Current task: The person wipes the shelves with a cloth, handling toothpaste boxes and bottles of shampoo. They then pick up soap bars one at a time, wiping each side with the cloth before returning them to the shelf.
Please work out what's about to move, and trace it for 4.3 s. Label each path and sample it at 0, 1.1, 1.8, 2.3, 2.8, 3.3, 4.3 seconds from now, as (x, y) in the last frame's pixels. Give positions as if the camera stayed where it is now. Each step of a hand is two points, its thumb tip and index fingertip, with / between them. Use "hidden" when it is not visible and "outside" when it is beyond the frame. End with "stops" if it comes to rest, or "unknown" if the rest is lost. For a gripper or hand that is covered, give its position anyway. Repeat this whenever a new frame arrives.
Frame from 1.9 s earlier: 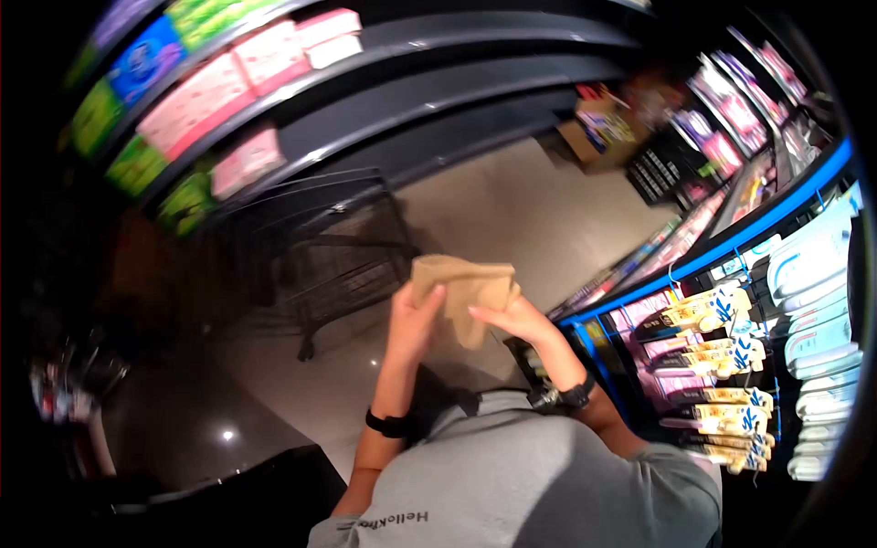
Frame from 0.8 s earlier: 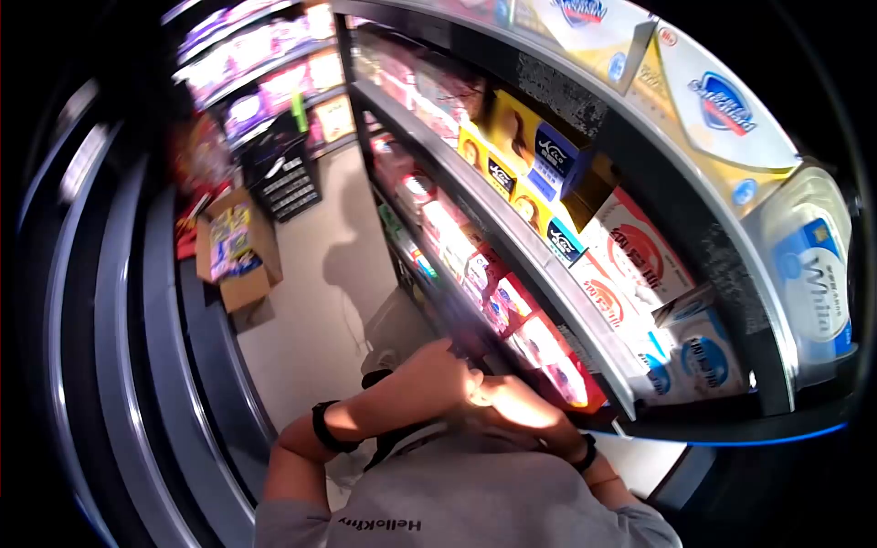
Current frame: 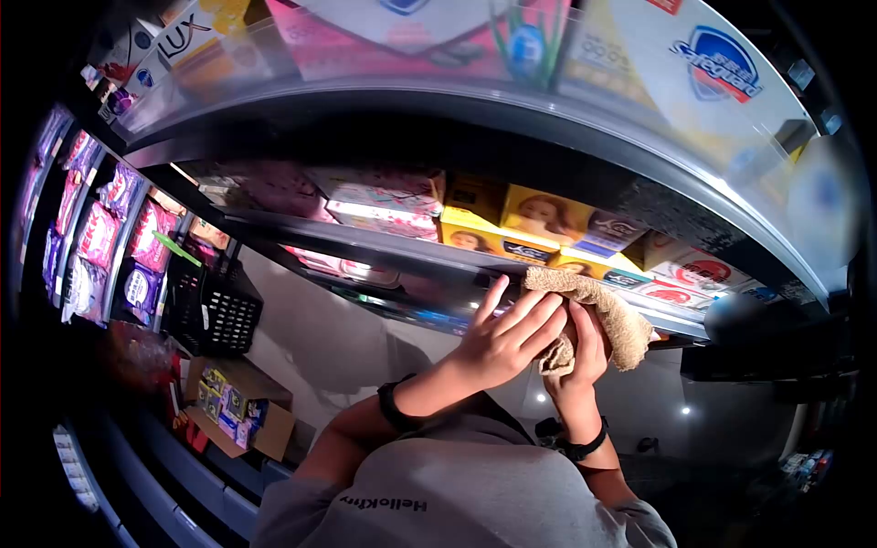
tan cleaning cloth: (592, 312) (268, 243) (345, 261) (386, 313) (419, 293) (353, 291) (487, 340)
left hand: (548, 329)/(558, 304) (258, 246)/(250, 226) (343, 268)/(330, 240) (360, 347)/(355, 305) (408, 305)/(408, 265) (314, 324)/(321, 277) (311, 231)/(295, 209)
right hand: (553, 324)/(575, 297) (285, 275)/(265, 233) (355, 291)/(340, 253) (364, 346)/(348, 321) (424, 309)/(423, 267) (372, 309)/(362, 272) (526, 361)/(539, 325)

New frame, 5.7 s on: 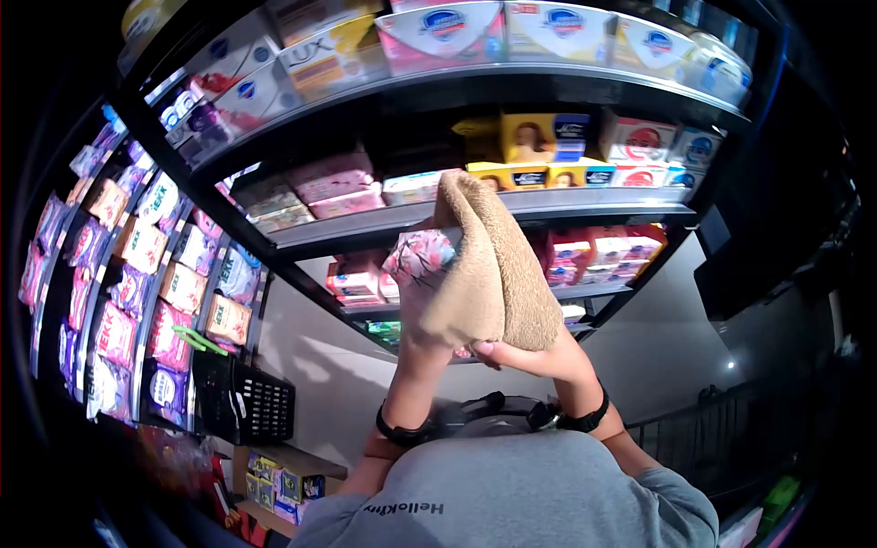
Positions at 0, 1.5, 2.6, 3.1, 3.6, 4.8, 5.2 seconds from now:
tan cleaning cloth: (493, 271) (475, 387) (471, 396) (469, 404) (456, 386) (408, 390) (441, 356)
blue and pink floral pack: (425, 260) (402, 365) (395, 430) (409, 369) (374, 412) (376, 354) (387, 371)
left hand: (461, 303)/(429, 246) (448, 405)/(422, 326) (432, 461)/(371, 386) (417, 428)/(399, 328) (393, 470)/(378, 338) (372, 361)/(383, 327) (357, 375)/(365, 345)
right hand: (480, 351)/(486, 264) (439, 401)/(451, 328) (463, 382)/(444, 332) (423, 436)/(458, 339) (431, 437)/(435, 391) (404, 407)/(383, 381) (435, 363)/(431, 334)

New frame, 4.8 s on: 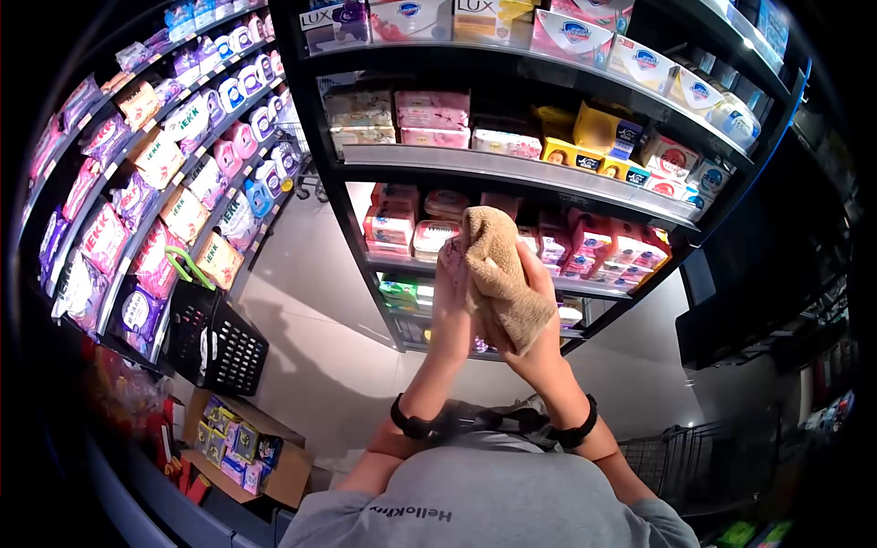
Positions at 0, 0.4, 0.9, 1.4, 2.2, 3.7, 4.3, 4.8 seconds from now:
tan cleaning cloth: (502, 277) (516, 269) (506, 288) (511, 298) (539, 316) (566, 282) (546, 271) (532, 305)
blue and pink floral pack: (454, 258) (465, 272) (445, 273) (466, 265) (513, 265) (524, 118) (508, 113) (508, 113)
left hand: (458, 255)/(463, 236) (441, 265)/(447, 245) (417, 263)/(424, 244) (450, 252)/(448, 235) (515, 275)/(501, 234) (517, 114)/(504, 107) (546, 278)/(541, 263) (459, 269)/(479, 272)
right hand: (482, 303)/(488, 258) (516, 269)/(504, 253) (505, 276)/(490, 259) (509, 281)/(500, 262) (526, 300)/(532, 276) (602, 268)/(583, 256) (563, 278)/(541, 274) (592, 277)/(581, 272)

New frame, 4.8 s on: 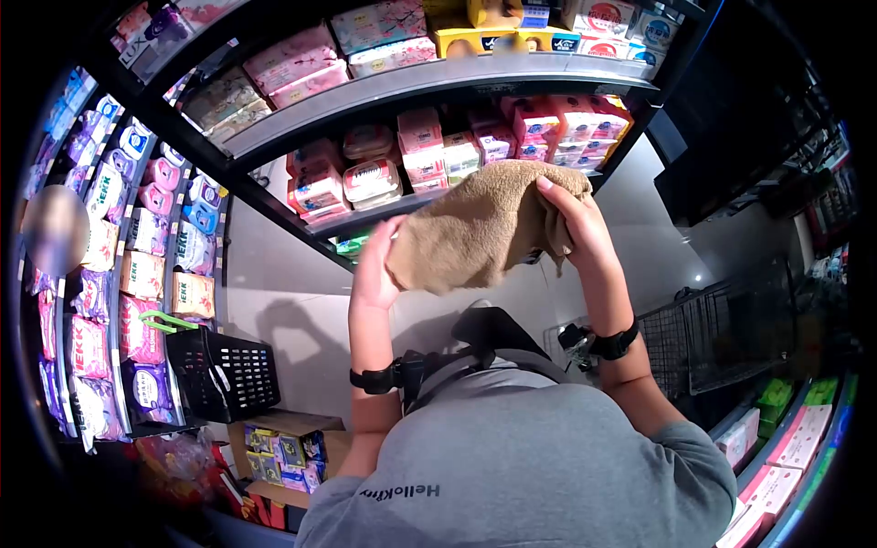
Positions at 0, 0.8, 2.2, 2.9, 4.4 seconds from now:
tan cleaning cloth: (482, 227) (477, 284) (440, 255) (437, 265) (490, 232)
left hand: (387, 216)/(413, 208) (469, 286)/(473, 250) (448, 287)/(445, 251) (374, 242)/(397, 209) (397, 258)/(395, 243)
right hand: (543, 175)/(528, 172) (514, 171)/(467, 200) (486, 239)/(468, 219) (451, 247)/(419, 230) (558, 165)/(554, 153)

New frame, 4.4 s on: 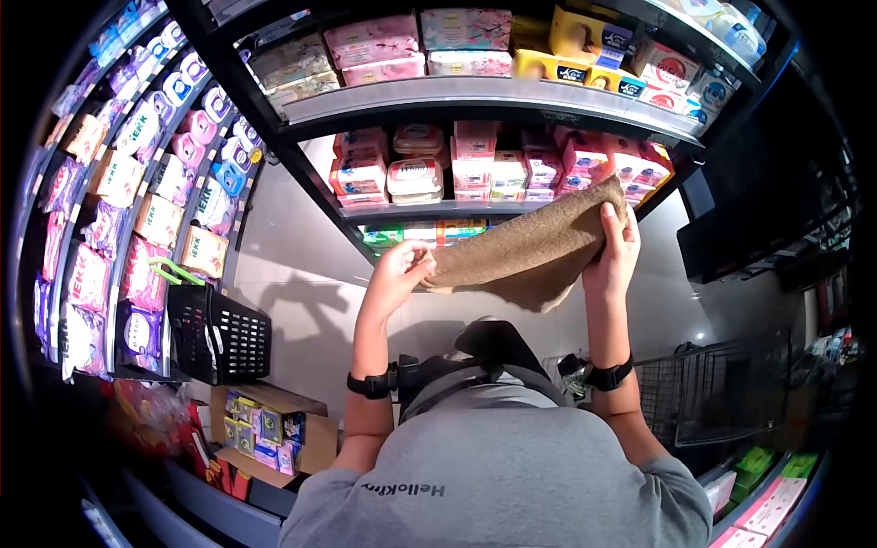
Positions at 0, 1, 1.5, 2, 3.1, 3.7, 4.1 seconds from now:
tan cleaning cloth: (532, 252) (460, 297) (437, 223) (416, 261) (457, 253) (436, 270) (447, 263)
left hand: (433, 258)/(434, 244) (431, 220)/(429, 229) (421, 222)/(429, 226) (396, 233)/(403, 235) (387, 227)/(392, 229) (402, 189)/(415, 186) (390, 199)/(406, 198)
right hand: (610, 203)/(607, 190) (472, 232)/(469, 213) (438, 249)/(427, 220) (454, 262)/(452, 229) (530, 221)/(533, 189) (485, 286)/(441, 269) (491, 256)/(460, 236)

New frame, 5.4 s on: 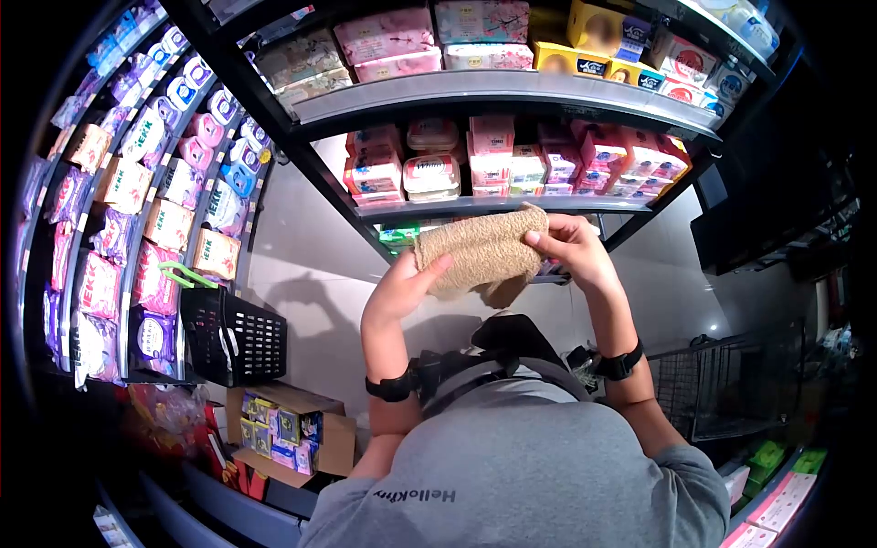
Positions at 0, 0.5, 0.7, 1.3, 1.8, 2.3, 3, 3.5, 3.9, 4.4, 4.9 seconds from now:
tan cleaning cloth: (481, 251) (483, 251) (489, 247) (503, 253) (518, 260) (519, 274) (607, 273) (552, 200) (587, 216) (660, 203) (649, 238)
pale pink box-shaped pack: (491, 133) (491, 133) (491, 133) (491, 133) (491, 133) (491, 133) (496, 137) (511, 234) (540, 226) (642, 216) (599, 241)
left hand: (449, 250)/(458, 234) (457, 248)/(456, 221) (452, 236)/(433, 219) (465, 250)/(467, 229) (473, 255)/(472, 246) (499, 223)/(494, 217) (496, 153)/(480, 122) (547, 239)/(505, 176) (540, 266)/(487, 206) (636, 255)/(583, 176) (618, 245)/(550, 181)
right hand: (531, 226)/(521, 234) (539, 232)/(529, 236) (538, 231)/(534, 243) (550, 249)/(545, 243) (598, 256)/(577, 248) (555, 258)/(518, 255) (630, 265)/(610, 256) (561, 250)/(559, 194) (583, 270)/(561, 233) (654, 234)/(633, 204) (651, 293)/(644, 247)

